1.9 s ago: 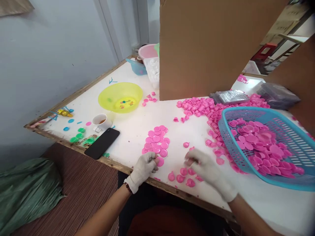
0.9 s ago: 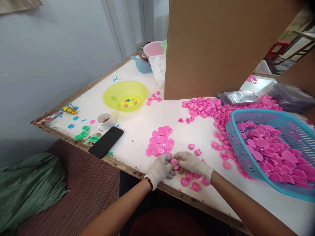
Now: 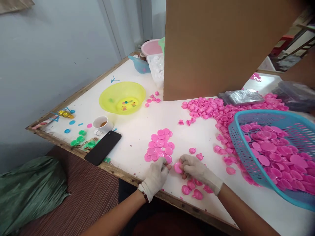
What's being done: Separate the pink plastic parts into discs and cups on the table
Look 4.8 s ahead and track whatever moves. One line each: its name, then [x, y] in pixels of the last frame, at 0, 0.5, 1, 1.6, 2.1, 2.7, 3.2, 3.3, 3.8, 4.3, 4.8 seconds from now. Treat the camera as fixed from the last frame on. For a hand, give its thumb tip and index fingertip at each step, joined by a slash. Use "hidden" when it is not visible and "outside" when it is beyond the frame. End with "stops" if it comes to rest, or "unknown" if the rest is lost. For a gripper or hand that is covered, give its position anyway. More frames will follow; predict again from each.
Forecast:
pink plastic cup: [192, 151] [193, 151] [179, 167] [181, 167] [181, 167] hidden hidden hidden hidden hidden hidden
pink plastic disc: [168, 159] [169, 157] [178, 165] [179, 161] [179, 160] hidden hidden hidden hidden hidden hidden
pink plastic cup: [199, 157] [199, 157] [199, 157] [199, 157] [199, 157] [199, 157] [199, 157] [199, 157] [179, 164] [179, 167] hidden
pink plastic disc: hidden hidden hidden hidden hidden [171, 144] [175, 154] [182, 155] [178, 158] [178, 158] hidden
left hand: [169, 166]/[169, 168] [168, 161]/[168, 157] [177, 168]/[177, 163] [184, 162]/[179, 161] [183, 162]/[178, 161] [168, 148]/[170, 148] [172, 154]/[175, 152] [177, 155]/[180, 152] [181, 159]/[177, 158] [181, 159]/[178, 158] [170, 146]/[172, 147]
right hand: [182, 167]/[183, 165] [197, 162]/[193, 152] [184, 163]/[181, 165] [179, 162]/[180, 161] [180, 163]/[177, 161] [240, 157]/[229, 151] [190, 163]/[183, 158] [189, 158]/[184, 155] [180, 162]/[179, 159] [177, 160]/[179, 159] [240, 151]/[227, 149]

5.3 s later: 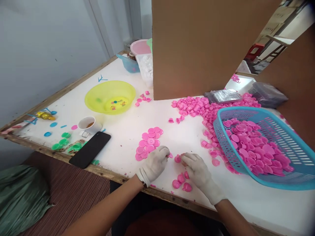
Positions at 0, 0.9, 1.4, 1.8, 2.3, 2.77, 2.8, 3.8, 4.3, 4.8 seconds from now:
pink plastic cup: [178, 159] [174, 160] [197, 146] hidden hidden hidden hidden hidden hidden hidden
pink plastic disc: [170, 155] [173, 156] [196, 144] hidden hidden hidden hidden hidden hidden hidden
pink plastic cup: [187, 174] [187, 174] [187, 174] [187, 175] [173, 162] [175, 165] [175, 165] [175, 161] hidden hidden
pink plastic cup: [181, 178] [181, 178] [181, 178] [181, 178] [181, 178] [181, 178] [181, 178] [181, 178] [179, 178] [169, 161]
left hand: [167, 155]/[171, 157] [175, 158]/[172, 156] [159, 152]/[160, 150] [150, 149]/[151, 147] [167, 157]/[167, 158] [176, 160]/[172, 159] [176, 160]/[172, 159] [169, 158]/[168, 157] [155, 152]/[156, 151] [166, 167]/[169, 167]
right hand: [187, 163]/[179, 161] [172, 158]/[174, 156] [199, 149]/[199, 147] [192, 173]/[190, 176] [174, 158]/[174, 161] [173, 159]/[174, 162] [173, 159]/[174, 162] [178, 159]/[180, 160] [185, 178]/[184, 181] [177, 166]/[174, 164]

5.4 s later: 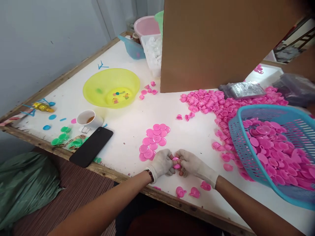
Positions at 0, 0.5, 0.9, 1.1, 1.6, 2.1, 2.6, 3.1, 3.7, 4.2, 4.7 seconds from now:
pink plastic cup: [177, 166] [207, 148] hidden hidden hidden hidden hidden hidden hidden hidden hidden
pink plastic disc: [176, 159] [207, 145] hidden hidden hidden hidden hidden hidden hidden hidden hidden
pink plastic cup: [180, 191] [180, 191] [179, 188] [176, 166] [177, 166] [176, 166] hidden hidden hidden hidden hidden
pink plastic disc: hidden hidden hidden [155, 157] [176, 160] [176, 161] hidden hidden hidden hidden hidden
pink plastic cup: [209, 178] [209, 178] [209, 178] [209, 178] [209, 178] [209, 178] [209, 178] [185, 161] [184, 159] [183, 159] hidden
pink plastic disc: hidden hidden hidden hidden hidden hidden [153, 155] [173, 163] [182, 154] [182, 153] hidden
left hand: [178, 161]/[174, 160] [164, 159]/[164, 155] [148, 153]/[149, 154] [157, 156]/[159, 159] [176, 163]/[174, 161] [177, 163]/[175, 160] [154, 155]/[155, 153] [171, 164]/[171, 164] [183, 156]/[180, 154] [181, 155]/[181, 153] [145, 154]/[144, 151]
right hand: [177, 162]/[176, 160] [204, 153]/[203, 151] [184, 189]/[182, 190] [179, 168]/[177, 169] [180, 165]/[178, 164] [175, 163]/[175, 161] [244, 160]/[234, 159] [192, 167]/[189, 166] [184, 155]/[185, 155] [180, 155]/[181, 154] [232, 149]/[228, 141]

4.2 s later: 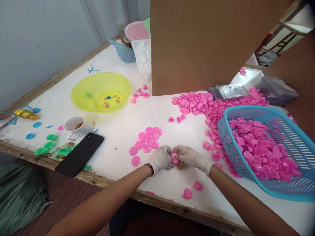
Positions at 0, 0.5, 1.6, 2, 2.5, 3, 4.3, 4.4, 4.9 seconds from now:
pink plastic cup: hidden [217, 159] [180, 161] [180, 161] [181, 162] hidden hidden hidden hidden
pink plastic disc: [136, 161] [136, 160] [185, 153] [179, 155] [179, 155] hidden hidden hidden hidden
pink plastic cup: hidden hidden hidden [209, 149] [209, 149] [209, 149] [191, 162] stops
pink plastic disc: hidden hidden hidden hidden hidden hidden [185, 157] [192, 155] [194, 156]
left hand: [173, 157]/[174, 156] [137, 159]/[136, 156] [177, 156]/[180, 155] [180, 158]/[178, 156] [179, 156]/[177, 154] [150, 143]/[147, 140] [183, 156]/[182, 155] [189, 155]/[189, 155] [193, 153]/[192, 149]
right hand: [172, 157]/[173, 156] [220, 149]/[216, 142] [187, 156]/[184, 150] [180, 159]/[180, 158] [182, 156]/[182, 155] [211, 151]/[207, 146] [197, 159]/[191, 152] [196, 156]/[191, 157] [204, 157]/[196, 152]

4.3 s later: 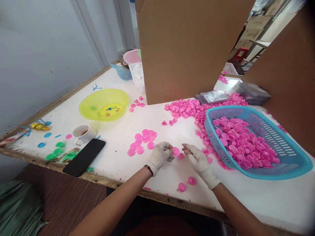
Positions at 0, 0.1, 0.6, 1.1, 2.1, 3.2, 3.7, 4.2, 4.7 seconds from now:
pink plastic disc: [175, 151] [181, 150] [183, 150] [181, 153] [179, 156] hidden hidden hidden hidden
pink plastic disc: [140, 150] [140, 150] [140, 150] [140, 150] [140, 150] [157, 155] [174, 158] [175, 155] [175, 158]
left hand: [173, 151]/[172, 150] [178, 150]/[178, 149] [181, 148]/[180, 144] [183, 154]/[180, 154] [181, 162]/[179, 157] [158, 153]/[157, 155] [174, 157]/[172, 157] [175, 160]/[174, 158] [174, 163]/[172, 156]
right hand: [186, 153]/[181, 149] [184, 151]/[181, 152] [190, 149]/[184, 147] [181, 153]/[181, 155] [179, 156]/[178, 156] [177, 158]/[175, 158] [180, 160]/[179, 158] [175, 159]/[175, 158] [176, 159]/[177, 157]

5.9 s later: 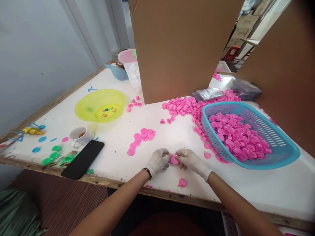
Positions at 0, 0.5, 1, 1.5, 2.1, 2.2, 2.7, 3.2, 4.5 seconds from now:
pink plastic cup: [182, 183] [182, 183] [182, 183] [180, 181] [171, 164] [171, 164] [172, 167] [173, 167] hidden
pink plastic disc: hidden hidden hidden [144, 130] [151, 134] [167, 148] [172, 161] [172, 163] hidden
pink plastic cup: [207, 155] [207, 155] [207, 155] [207, 155] [207, 155] [207, 155] [207, 155] [207, 155] [176, 152]
left hand: [172, 155]/[171, 156] [172, 159]/[172, 158] [173, 158]/[171, 153] [144, 130]/[144, 129] [147, 135]/[151, 135] [159, 144]/[163, 146] [173, 164]/[170, 162] [173, 165]/[170, 163] [153, 150]/[154, 150]
right hand: [176, 158]/[176, 159] [171, 158]/[171, 157] [177, 157]/[178, 154] [184, 180]/[183, 180] [178, 153]/[175, 148] [175, 154]/[173, 152] [172, 165]/[170, 164] [171, 163]/[169, 162] [180, 157]/[175, 153]

